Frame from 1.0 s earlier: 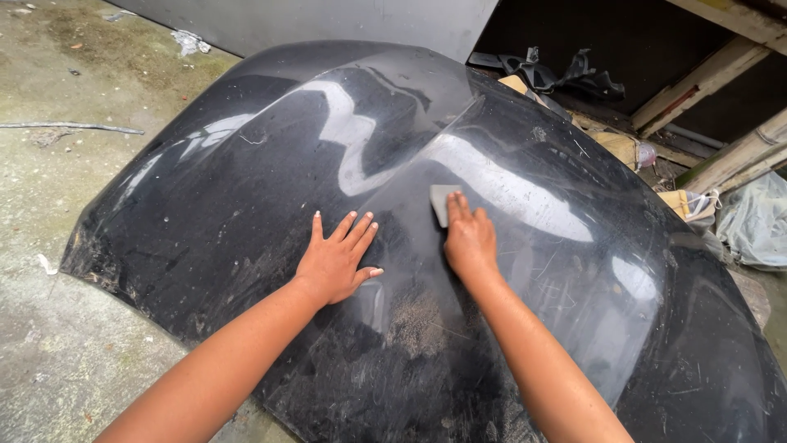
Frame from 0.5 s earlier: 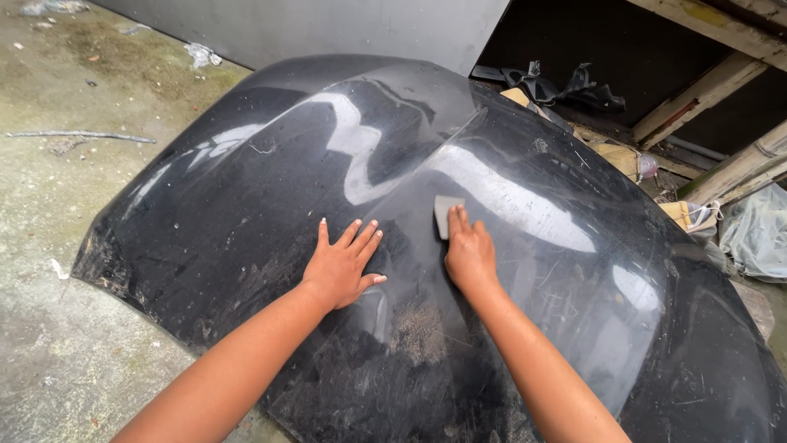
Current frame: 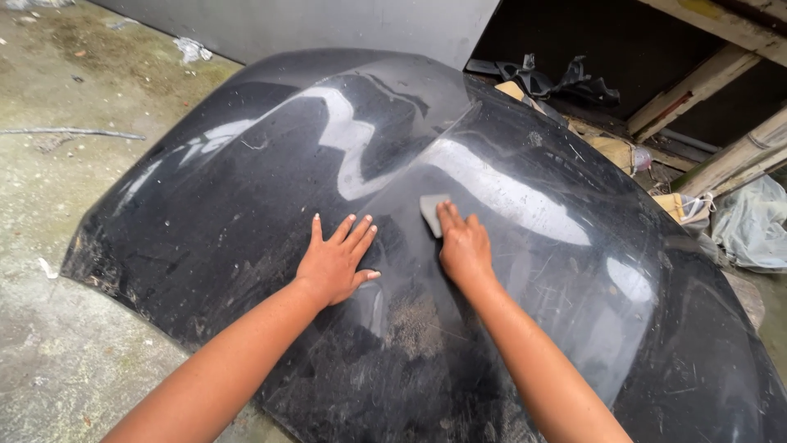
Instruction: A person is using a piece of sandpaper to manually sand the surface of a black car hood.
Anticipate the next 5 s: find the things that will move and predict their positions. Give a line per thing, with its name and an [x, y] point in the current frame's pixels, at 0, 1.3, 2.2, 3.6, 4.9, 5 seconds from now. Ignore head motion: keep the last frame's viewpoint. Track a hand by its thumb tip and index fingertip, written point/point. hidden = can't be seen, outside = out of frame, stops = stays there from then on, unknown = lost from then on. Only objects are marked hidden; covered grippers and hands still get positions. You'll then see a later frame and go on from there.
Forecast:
gray piece of sandpaper: [434, 214] [467, 199] [432, 207] [395, 280] [415, 350] [412, 350]
left hand: [377, 274]/[374, 232] [377, 273]/[373, 232] [377, 274]/[374, 233] [390, 311]/[380, 248] [408, 398]/[414, 324] [405, 391]/[411, 322]
right hand: [455, 236]/[442, 206] [477, 226]/[472, 196] [454, 233]/[441, 204] [407, 282]/[402, 240] [411, 383]/[416, 301] [409, 382]/[416, 300]

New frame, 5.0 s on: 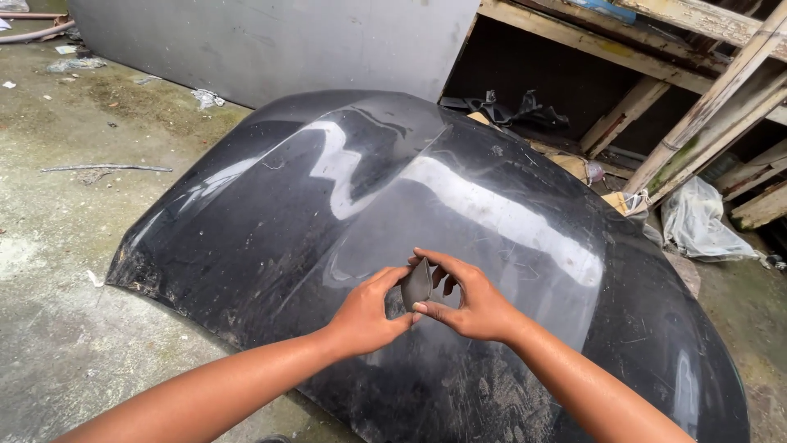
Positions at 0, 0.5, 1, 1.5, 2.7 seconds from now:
gray piece of sandpaper: [417, 288] [408, 276] [398, 280] [397, 273] [399, 259]
left hand: [414, 320]/[415, 273] [405, 312]/[399, 264] [397, 314]/[393, 267] [394, 299]/[386, 260] [383, 258]/[369, 269]
right hand: [417, 307]/[417, 250] [415, 296]/[424, 245] [404, 295]/[409, 270] [414, 280]/[427, 295] [421, 257]/[424, 278]

